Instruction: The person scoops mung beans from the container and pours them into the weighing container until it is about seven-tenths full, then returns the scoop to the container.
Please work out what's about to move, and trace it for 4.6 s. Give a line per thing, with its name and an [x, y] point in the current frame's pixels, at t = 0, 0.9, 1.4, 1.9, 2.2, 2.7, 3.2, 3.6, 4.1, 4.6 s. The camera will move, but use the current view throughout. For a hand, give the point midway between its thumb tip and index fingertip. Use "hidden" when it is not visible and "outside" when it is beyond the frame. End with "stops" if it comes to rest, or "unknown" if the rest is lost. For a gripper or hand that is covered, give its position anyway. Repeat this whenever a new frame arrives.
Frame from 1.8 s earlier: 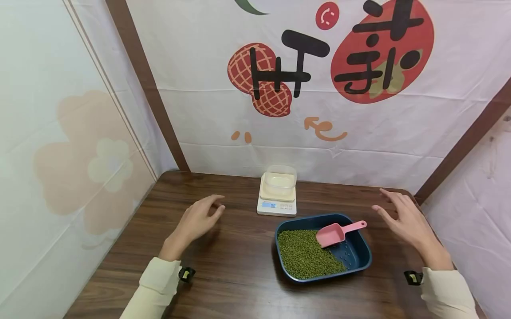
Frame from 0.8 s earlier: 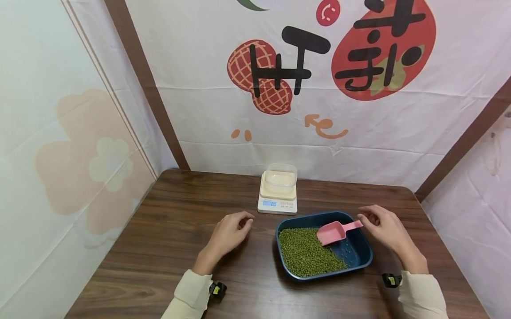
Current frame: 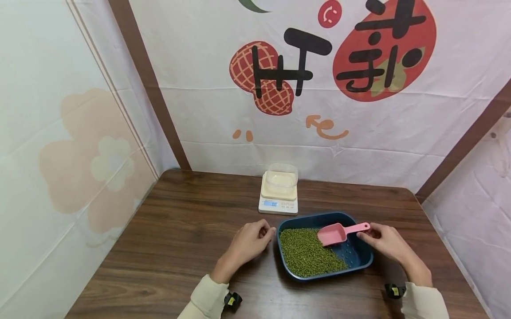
dark blue tray of mung beans: [324, 246] [324, 246] [324, 246] [318, 247] [313, 247] [305, 246] [296, 247] stops
pink plastic scoop: [335, 234] [335, 234] [335, 234] [331, 235] [327, 236] [319, 237] [313, 237] stops
left hand: [263, 231] [269, 243] [269, 243] [262, 241] [257, 240] [250, 235] [244, 233] stops
right hand: [349, 234] [349, 238] [350, 238] [346, 242] [342, 244] [335, 248] [329, 249] [327, 249] [324, 237] [313, 237]

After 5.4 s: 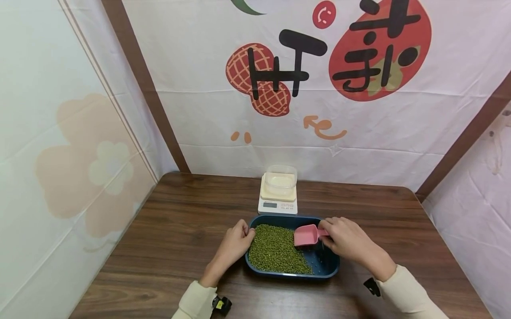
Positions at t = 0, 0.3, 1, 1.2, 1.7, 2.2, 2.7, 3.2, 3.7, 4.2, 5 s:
pink plastic scoop: [309, 235] [312, 231] [323, 232] [323, 231] [321, 237] [314, 238] [309, 236] [302, 235] [298, 232] [293, 231] [286, 231]
right hand: [309, 235] [312, 232] [321, 230] [323, 230] [320, 235] [313, 237] [307, 235] [301, 235] [296, 233] [292, 233] [284, 232]

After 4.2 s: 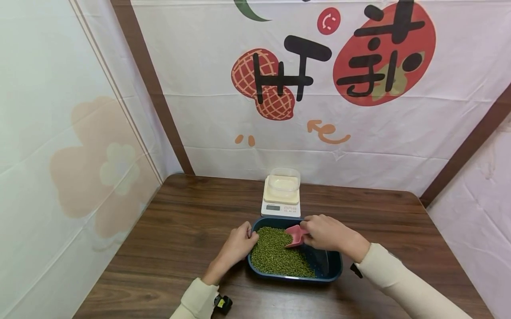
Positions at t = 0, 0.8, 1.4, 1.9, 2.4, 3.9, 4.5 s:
pink plastic scoop: [296, 235] [289, 234] [284, 234] [279, 233] [275, 234] stops
right hand: [295, 236] [287, 235] [281, 235] [276, 235] [272, 236] [274, 236] [276, 235]

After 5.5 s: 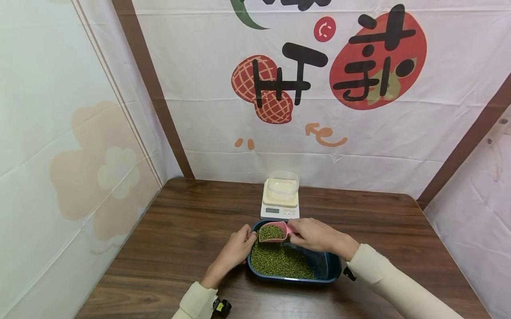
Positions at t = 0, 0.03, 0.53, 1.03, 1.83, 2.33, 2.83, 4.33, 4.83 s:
pink plastic scoop: [276, 231] [276, 231] [280, 229] [282, 226] [285, 217] [287, 211] [288, 205] [291, 184] [293, 178]

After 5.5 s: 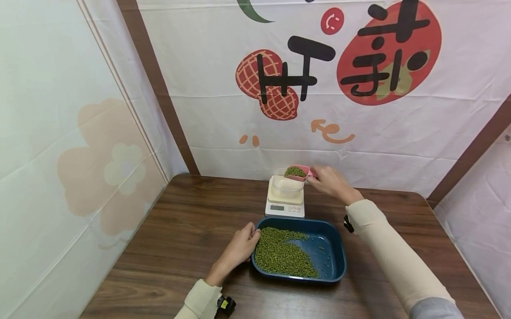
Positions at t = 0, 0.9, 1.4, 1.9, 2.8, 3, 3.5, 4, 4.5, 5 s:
pink plastic scoop: [299, 173] [299, 177] [298, 177] [299, 177] [302, 177] [302, 178] [302, 178] [303, 179] [304, 180] [304, 186]
right hand: [300, 178] [298, 180] [298, 180] [299, 180] [301, 180] [301, 180] [301, 180] [302, 181] [304, 183] [307, 189]

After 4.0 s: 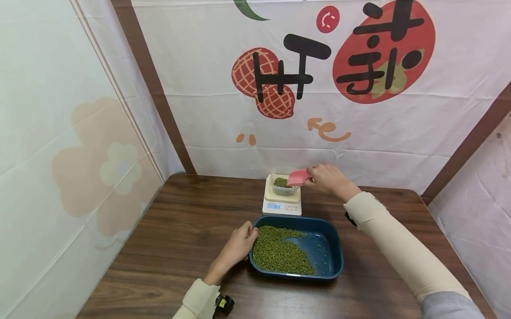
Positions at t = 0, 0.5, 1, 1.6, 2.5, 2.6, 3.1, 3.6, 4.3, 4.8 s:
pink plastic scoop: [299, 177] [301, 178] [301, 184] [301, 196] [303, 210] [304, 211] [306, 219] [310, 224] [316, 235] [321, 240]
right hand: [299, 180] [301, 181] [303, 188] [306, 197] [309, 212] [310, 213] [312, 220] [313, 223] [319, 232] [321, 236]

